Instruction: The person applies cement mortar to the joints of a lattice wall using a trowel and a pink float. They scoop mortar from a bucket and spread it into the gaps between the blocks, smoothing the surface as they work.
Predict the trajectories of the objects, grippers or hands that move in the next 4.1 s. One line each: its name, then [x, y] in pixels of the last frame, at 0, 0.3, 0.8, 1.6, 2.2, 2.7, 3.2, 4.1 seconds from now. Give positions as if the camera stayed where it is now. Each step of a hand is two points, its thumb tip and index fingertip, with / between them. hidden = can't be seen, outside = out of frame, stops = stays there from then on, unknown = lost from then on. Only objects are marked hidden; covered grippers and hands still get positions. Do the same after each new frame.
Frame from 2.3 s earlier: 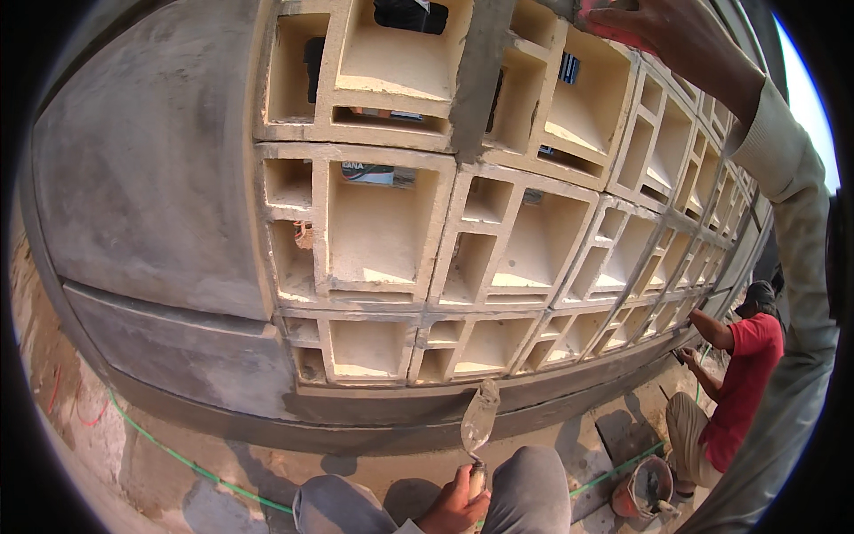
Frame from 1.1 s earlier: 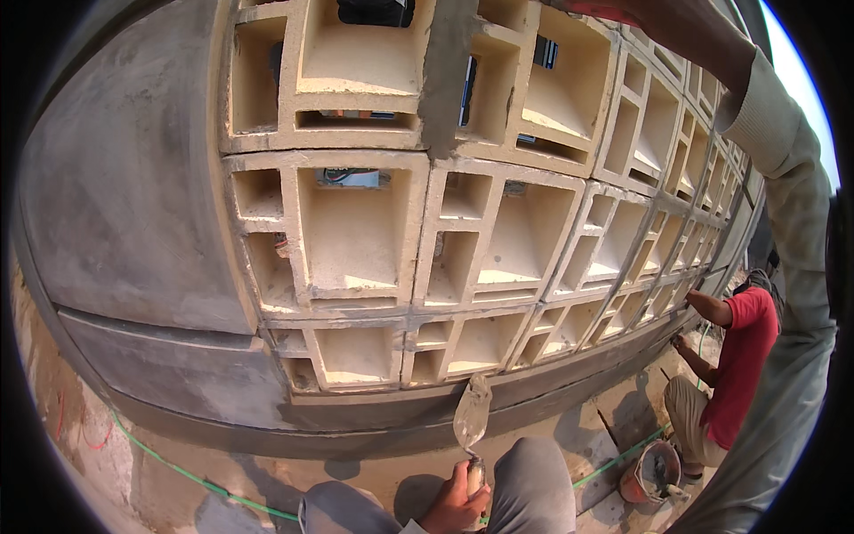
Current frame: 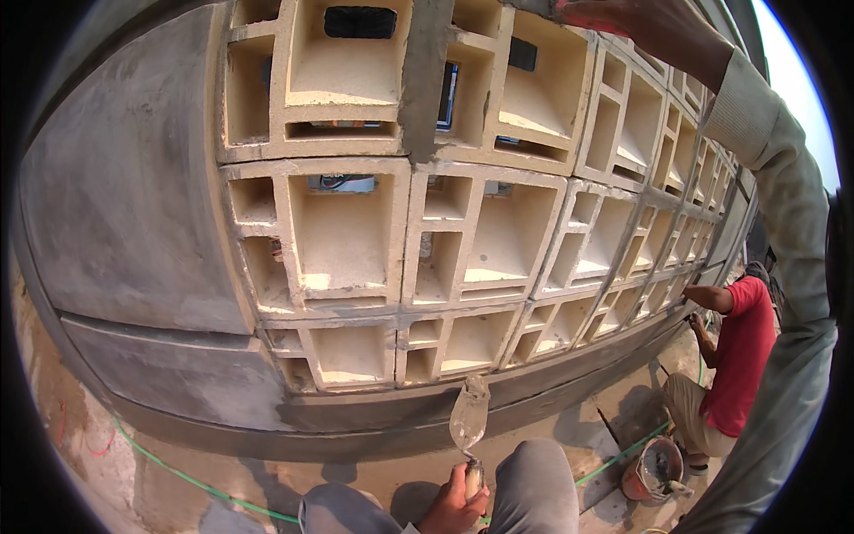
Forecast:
pink float: [591, 19] outside outside outside outside outside [474, 67] outside
right hand: [608, 19]/[570, 23] outside [585, 14]/[550, 10] outside [561, 6]/[500, 2] outside [470, 26]/[447, 14] outside

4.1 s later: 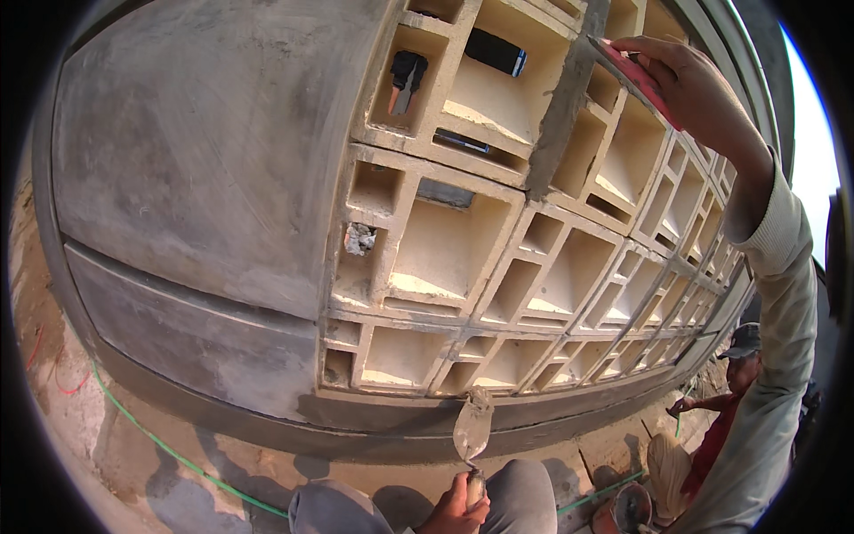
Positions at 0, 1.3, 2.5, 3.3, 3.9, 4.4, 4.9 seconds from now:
metal trowel: [471, 439] [470, 440] [494, 439] [442, 421] [437, 425] [429, 410] [423, 409]
pink float: [636, 80] [640, 38] [647, 355] [535, 419] [509, 439] [495, 431] [489, 437]
left hand: [484, 499]/[476, 469] [480, 502]/[472, 475] [498, 518]/[496, 487] [487, 483]/[480, 471] [459, 484]/[447, 469] [449, 472]/[439, 459] [439, 475]/[431, 461]
right hand: [641, 61]/[619, 40] [641, 33]/[627, 19] [662, 362]/[657, 330] [553, 416]/[523, 393] [523, 431]/[495, 415] [507, 431]/[485, 423] [501, 433]/[480, 412]

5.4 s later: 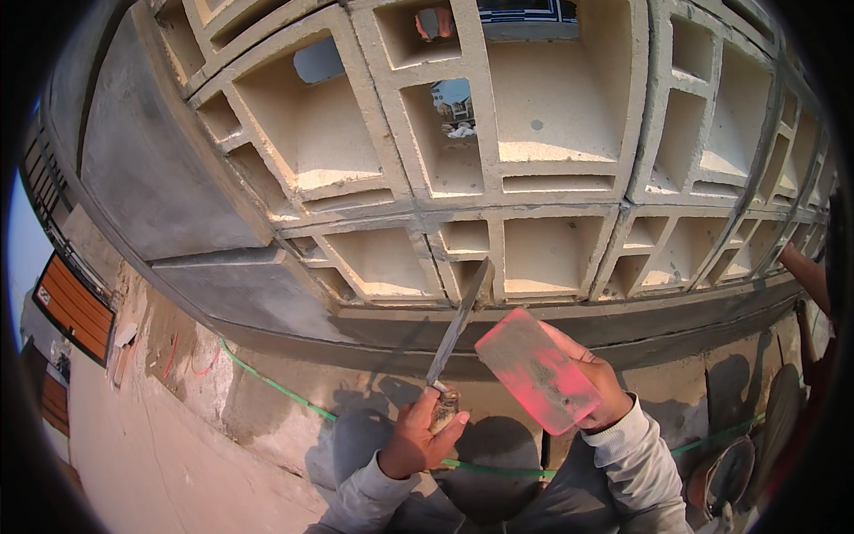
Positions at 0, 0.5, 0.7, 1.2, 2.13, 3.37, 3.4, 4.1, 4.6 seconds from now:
metal trowel: [450, 342] [466, 350] [466, 349] [472, 349] [530, 359] [520, 351] stops
pink float: [538, 371] [544, 358] [545, 357] [559, 378] hidden hidden hidden hidden hidden
left hand: [465, 418]/[454, 395] [468, 419]/[453, 392] [467, 417]/[454, 390] [461, 411]/[442, 400] [498, 434]/[494, 414] [491, 425]/[488, 406] stops
right hand: [551, 361]/[525, 322] [551, 345]/[528, 312] [554, 342]/[527, 313] [570, 358]/[539, 331] unknown

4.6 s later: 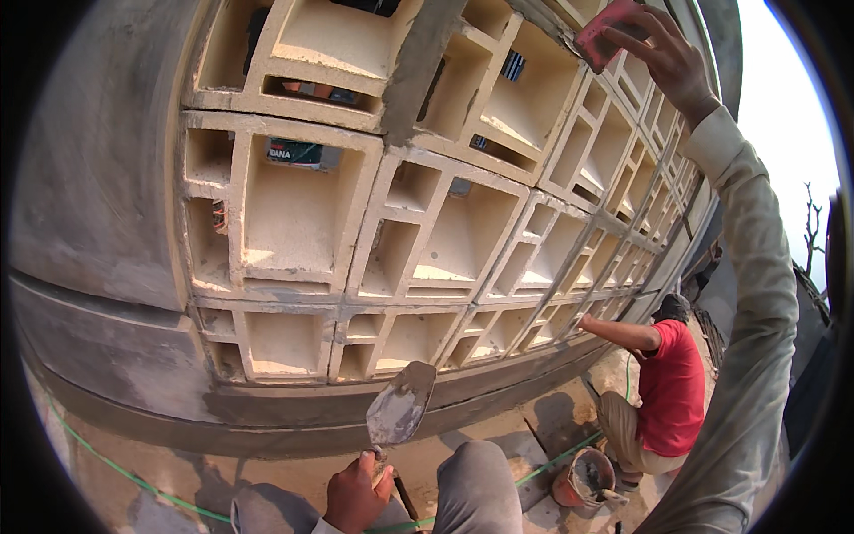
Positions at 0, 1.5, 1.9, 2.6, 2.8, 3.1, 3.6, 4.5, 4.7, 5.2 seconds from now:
metal trowel: [395, 414] [393, 411] [392, 411] [388, 412] [388, 412] [387, 412] [386, 410] [386, 410] [382, 411] [374, 413]
pink float: [607, 33] [636, 72] [622, 63] [651, 74] [645, 54] [634, 69] [647, 74] [633, 67] [629, 63] [621, 51]
right hand: [629, 47]/[608, 24] [651, 85]/[651, 59] [641, 79]/[639, 52] [667, 72]/[657, 48] [658, 43]/[639, 28] [641, 55]/[620, 53] [659, 53]/[637, 52] [647, 55]/[638, 60] [640, 55]/[631, 56] [633, 44]/[619, 47]

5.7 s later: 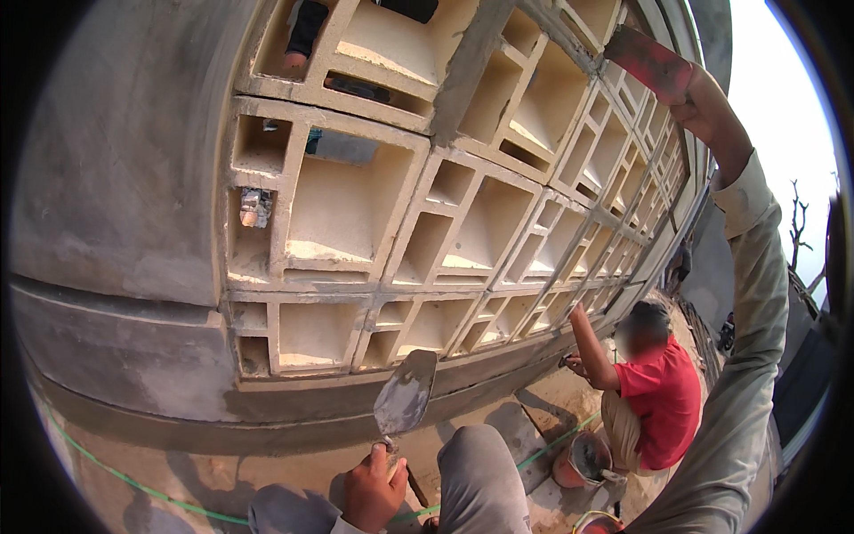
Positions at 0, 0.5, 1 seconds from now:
pink float: [649, 64] [597, 87] [569, 96]
right hand: [662, 56]/[645, 58] [611, 75]/[599, 65] [575, 87]/[569, 80]

